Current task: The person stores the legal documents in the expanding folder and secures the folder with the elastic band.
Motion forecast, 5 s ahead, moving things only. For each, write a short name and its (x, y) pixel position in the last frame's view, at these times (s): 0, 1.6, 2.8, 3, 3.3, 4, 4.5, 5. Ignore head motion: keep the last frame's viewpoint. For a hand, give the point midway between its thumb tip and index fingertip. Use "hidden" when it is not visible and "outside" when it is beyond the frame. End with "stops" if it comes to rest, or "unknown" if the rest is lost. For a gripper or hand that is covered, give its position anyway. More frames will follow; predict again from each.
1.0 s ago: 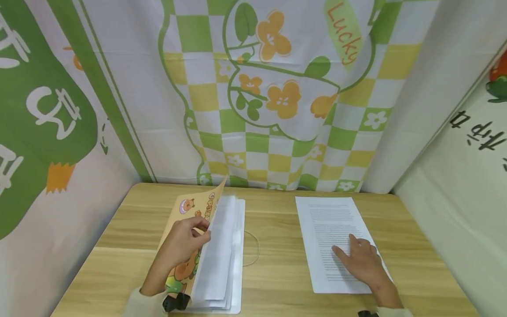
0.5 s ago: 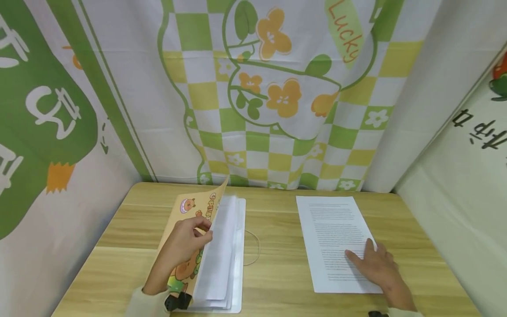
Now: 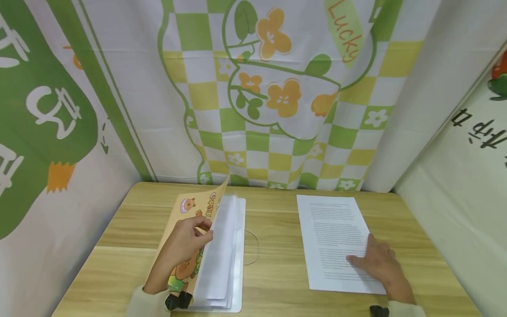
stack of white printed documents: (337, 241) (332, 246) (323, 244) (317, 245) (306, 244) (281, 244) (266, 244) (258, 235)
right hand: (361, 244) (366, 246) (357, 245) (350, 245) (339, 246) (313, 242) (298, 240) (291, 234)

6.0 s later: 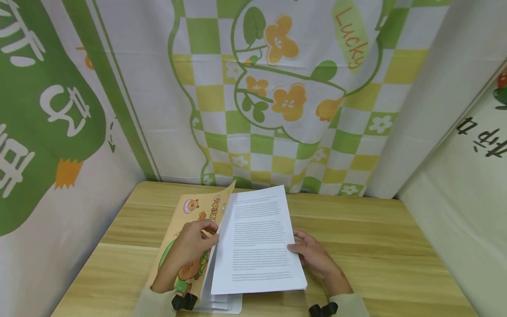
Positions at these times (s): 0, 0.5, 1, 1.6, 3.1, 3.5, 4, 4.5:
stack of white printed documents: (257, 240) (251, 238) (247, 240) (240, 245) (236, 245) (234, 245) (231, 247) (229, 248)
right hand: (289, 239) (283, 236) (277, 239) (268, 237) (262, 240) (255, 240) (248, 240) (243, 239)

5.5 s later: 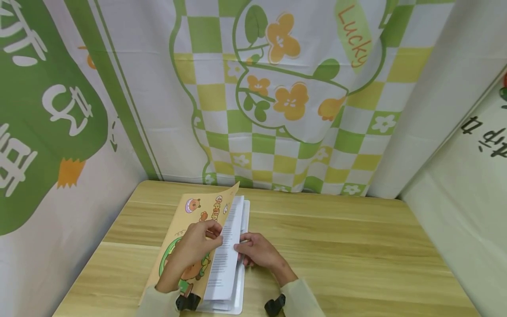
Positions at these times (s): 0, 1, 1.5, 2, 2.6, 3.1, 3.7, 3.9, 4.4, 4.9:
stack of white printed documents: (227, 250) (224, 253) (224, 254) (227, 267) hidden hidden hidden hidden hidden hidden
left hand: (226, 234) (227, 235) (229, 237) (234, 241) (237, 243) (239, 250) (241, 249) (243, 249) (243, 252) (240, 254)
right hand: (238, 244) (235, 249) (236, 249) (239, 247) (255, 246) (265, 243) (263, 244) stops

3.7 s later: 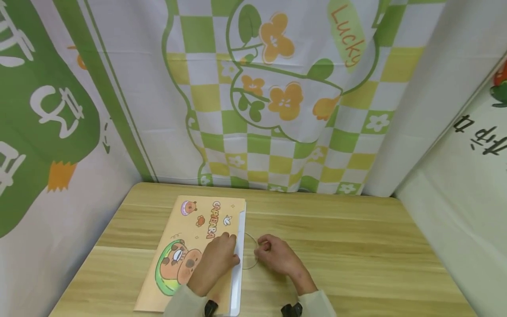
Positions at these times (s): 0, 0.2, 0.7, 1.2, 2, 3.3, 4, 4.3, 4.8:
left hand: (237, 250) (239, 250) (240, 253) (236, 255) (222, 248) (220, 244) stops
right hand: (260, 245) (260, 245) (259, 247) (259, 248) (259, 248) (258, 249) (240, 249) (238, 248) (235, 245)

